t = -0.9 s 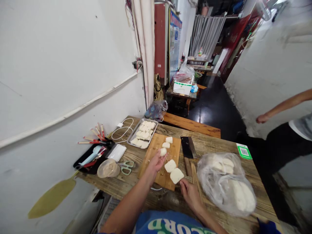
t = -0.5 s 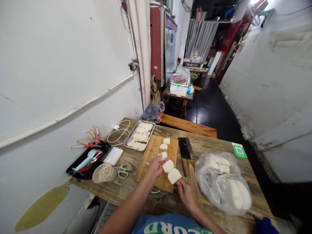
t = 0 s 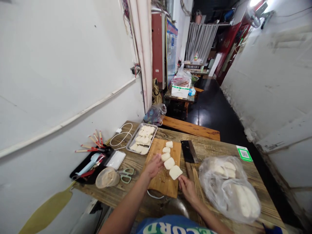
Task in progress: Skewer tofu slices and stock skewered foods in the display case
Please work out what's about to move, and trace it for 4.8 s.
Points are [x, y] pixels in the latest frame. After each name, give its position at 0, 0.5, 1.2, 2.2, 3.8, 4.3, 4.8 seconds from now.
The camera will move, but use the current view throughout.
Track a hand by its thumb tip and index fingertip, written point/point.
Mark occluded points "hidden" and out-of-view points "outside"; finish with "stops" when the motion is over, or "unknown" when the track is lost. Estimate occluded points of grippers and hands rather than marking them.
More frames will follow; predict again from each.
bamboo skewer with tofu slices: [173, 168] [170, 167] [169, 167] [161, 164] [139, 144] [145, 143] [145, 143]
white tofu slice: [165, 157] [162, 154] [161, 155] [153, 152] [134, 142] [140, 141] [140, 141]
small white tofu slice: [169, 144] [169, 144] [169, 144] [169, 144] [169, 144] [172, 141] [174, 140]
left hand: [160, 153]/[162, 153] [165, 155]/[163, 154] [167, 162]/[167, 160] [163, 164]/[162, 163] [150, 145]/[151, 147] [173, 143]/[173, 136] [177, 142]/[176, 136]
right hand: [179, 178]/[177, 182] [177, 177]/[173, 177] [176, 177]/[174, 182] [166, 173]/[164, 177] [175, 164]/[174, 162] [207, 202]/[205, 197] [213, 200]/[209, 200]

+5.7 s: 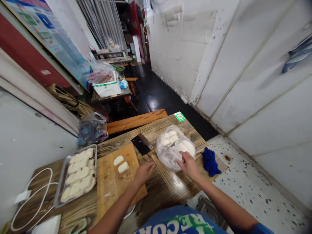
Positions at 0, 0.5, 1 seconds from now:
clear plastic bag: [175, 150] [170, 140] [154, 131]
left hand: [153, 166]/[154, 164] [175, 148]/[166, 136] [152, 137]/[147, 133]
right hand: [179, 158]/[179, 152] [176, 131]/[172, 130] [178, 158]/[177, 158]

